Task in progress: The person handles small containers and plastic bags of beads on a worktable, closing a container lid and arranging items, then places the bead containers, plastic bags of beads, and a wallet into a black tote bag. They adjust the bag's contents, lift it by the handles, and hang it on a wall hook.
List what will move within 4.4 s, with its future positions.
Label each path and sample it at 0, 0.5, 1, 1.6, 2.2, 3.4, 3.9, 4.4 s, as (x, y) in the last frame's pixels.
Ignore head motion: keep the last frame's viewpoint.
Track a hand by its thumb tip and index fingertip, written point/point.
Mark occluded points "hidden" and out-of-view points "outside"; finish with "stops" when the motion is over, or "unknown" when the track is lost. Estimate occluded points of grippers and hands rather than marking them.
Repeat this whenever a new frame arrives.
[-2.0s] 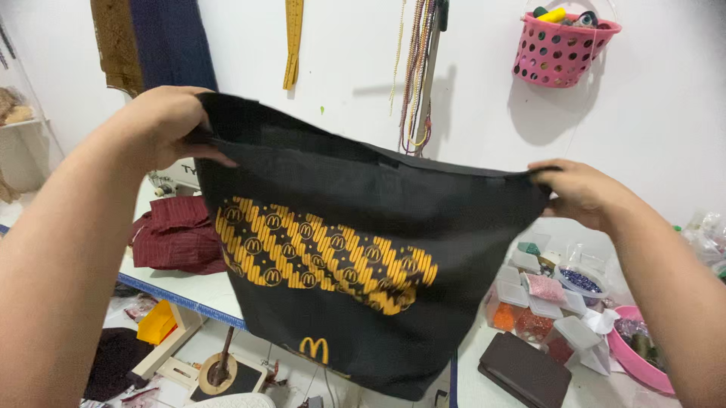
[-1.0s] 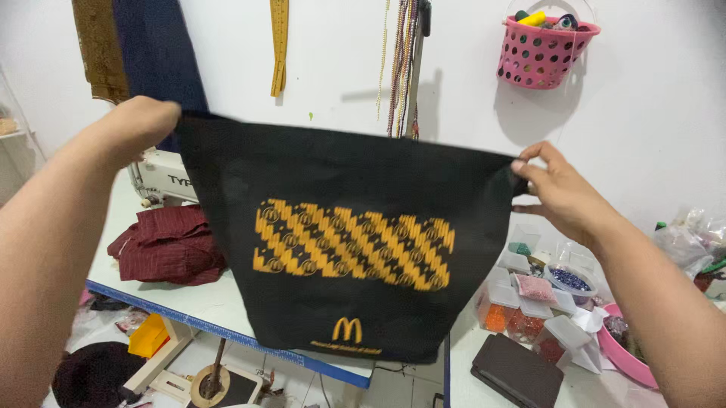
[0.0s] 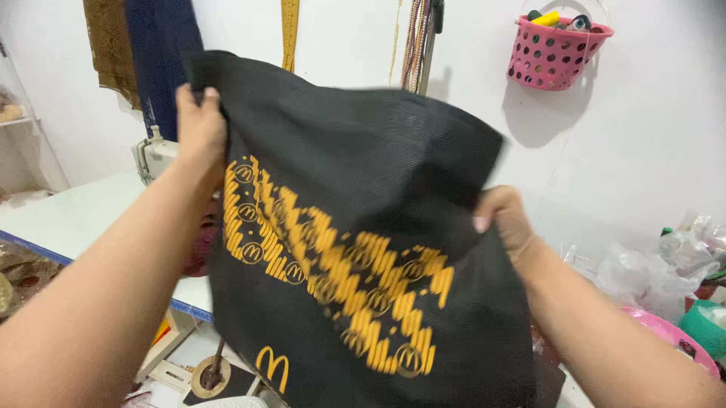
black tote bag with yellow print: (352, 249) (371, 271) (369, 253) (364, 259) (318, 231) (291, 248) (275, 251) (264, 266)
left hand: (210, 87)/(204, 79) (281, 131)/(293, 136) (243, 96)/(245, 90) (340, 58)/(329, 59) (227, 33)/(216, 40) (377, 33)/(377, 25) outside outside
right hand: (479, 222)/(485, 224) (420, 181)/(407, 159) (533, 138)/(480, 173) (370, 243)/(353, 215) (407, 202)/(393, 203) (365, 210)/(339, 206) (372, 272)/(364, 262) (373, 341)/(363, 319)

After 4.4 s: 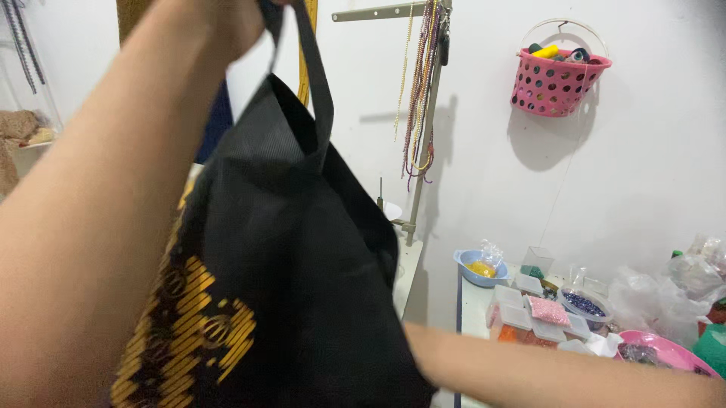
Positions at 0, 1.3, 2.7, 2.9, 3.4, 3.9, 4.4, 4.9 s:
black tote bag with yellow print: (272, 283) (373, 300) (439, 207) (423, 177) (436, 145) (438, 142) (420, 166) (414, 171)
left hand: outside (399, 42)/(404, 57) outside outside outside outside/(410, 0) (423, 44)/(415, 51) (404, 102)/(389, 89)
right hand: (376, 363)/(368, 341) (427, 70)/(416, 85) outside outside outside outside (424, 46)/(424, 11) (445, 92)/(444, 71)

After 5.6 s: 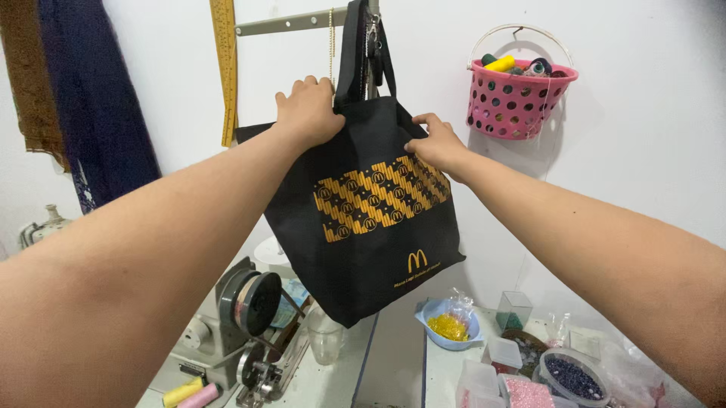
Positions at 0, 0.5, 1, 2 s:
black tote bag with yellow print: (361, 206) (358, 207) (350, 210) (343, 204)
left hand: (337, 123)/(325, 95) (349, 154)/(346, 121) (372, 234)/(368, 213) (402, 294)/(406, 292)
right hand: (408, 148)/(415, 121) (406, 165)/(411, 139) (411, 238)/(414, 216) (522, 377)/(501, 340)

